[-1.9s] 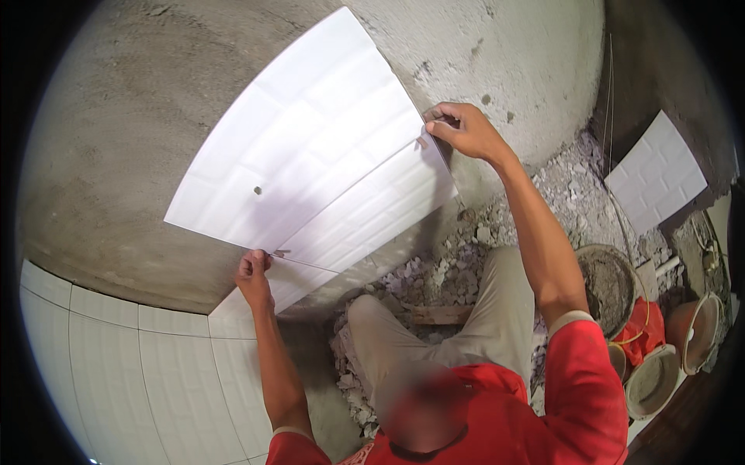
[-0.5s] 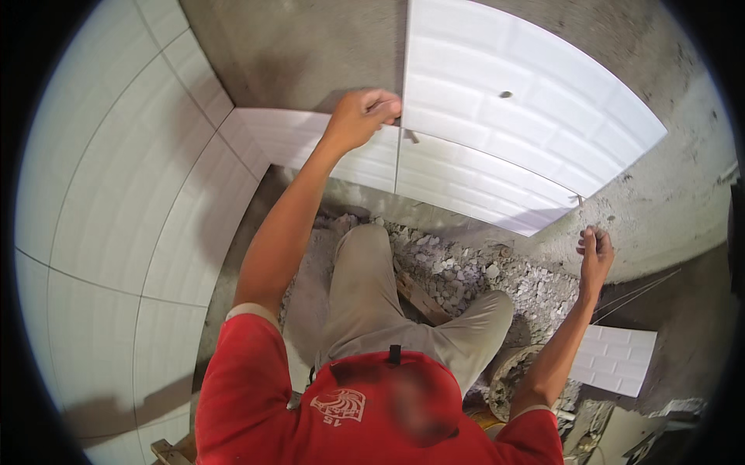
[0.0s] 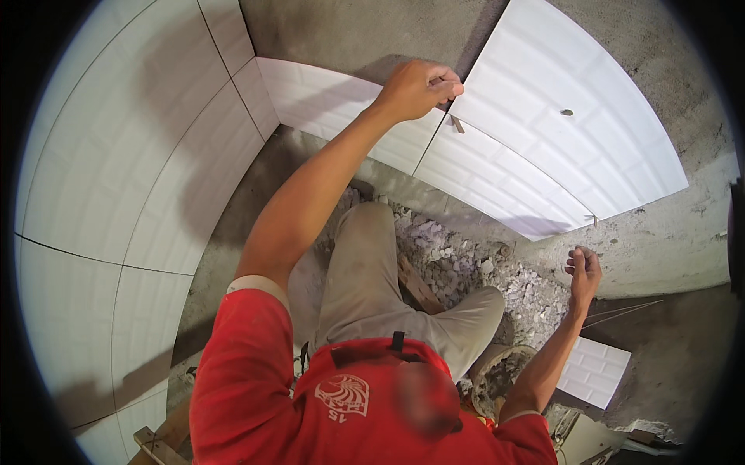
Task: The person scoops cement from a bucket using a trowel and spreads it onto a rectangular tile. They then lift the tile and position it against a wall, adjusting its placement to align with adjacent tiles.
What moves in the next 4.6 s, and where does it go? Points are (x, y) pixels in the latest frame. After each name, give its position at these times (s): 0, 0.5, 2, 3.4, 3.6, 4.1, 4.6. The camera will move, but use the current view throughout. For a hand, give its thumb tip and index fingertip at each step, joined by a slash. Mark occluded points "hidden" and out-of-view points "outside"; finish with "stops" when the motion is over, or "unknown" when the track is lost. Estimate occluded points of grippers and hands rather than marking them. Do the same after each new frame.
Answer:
large white brick-pattern tile with a dark spot: (570, 122) (569, 122) (555, 115) (550, 106) (548, 107) (544, 115) (546, 121)
left hand: (461, 89)/(453, 92) (449, 113)/(443, 105) (435, 111)/(429, 105) (433, 111)/(427, 104) (432, 111)/(424, 104) (432, 110)/(427, 105) (426, 106)/(420, 96)
right hand: (579, 249)/(577, 250) (560, 255)/(557, 254) (529, 267)/(525, 274) (591, 217)/(591, 214) (589, 216)/(590, 214) (586, 217)/(590, 213) (603, 236)/(601, 227)

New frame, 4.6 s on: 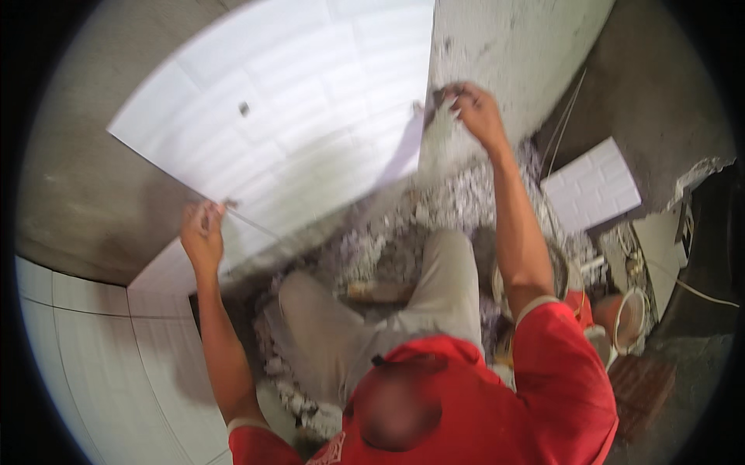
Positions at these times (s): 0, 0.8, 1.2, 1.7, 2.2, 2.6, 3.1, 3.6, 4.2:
hammer with black grip: hidden hidden hidden (484, 302) (497, 227) (497, 85) (484, 67) (492, 60) (485, 59)
left hand: (217, 206)/(210, 204) (197, 210)/(193, 210) (197, 216)/(191, 218) (221, 209)/(217, 210) (225, 208)/(221, 207) stops
right hand: (456, 99)/(450, 93) (472, 334)/(481, 317) (472, 346)/(494, 342) (486, 325)/(488, 320) (529, 257)/(526, 248) (594, 202)/(564, 163) (602, 173)/(558, 136) (614, 172)/(571, 129) (615, 154)/(570, 120)

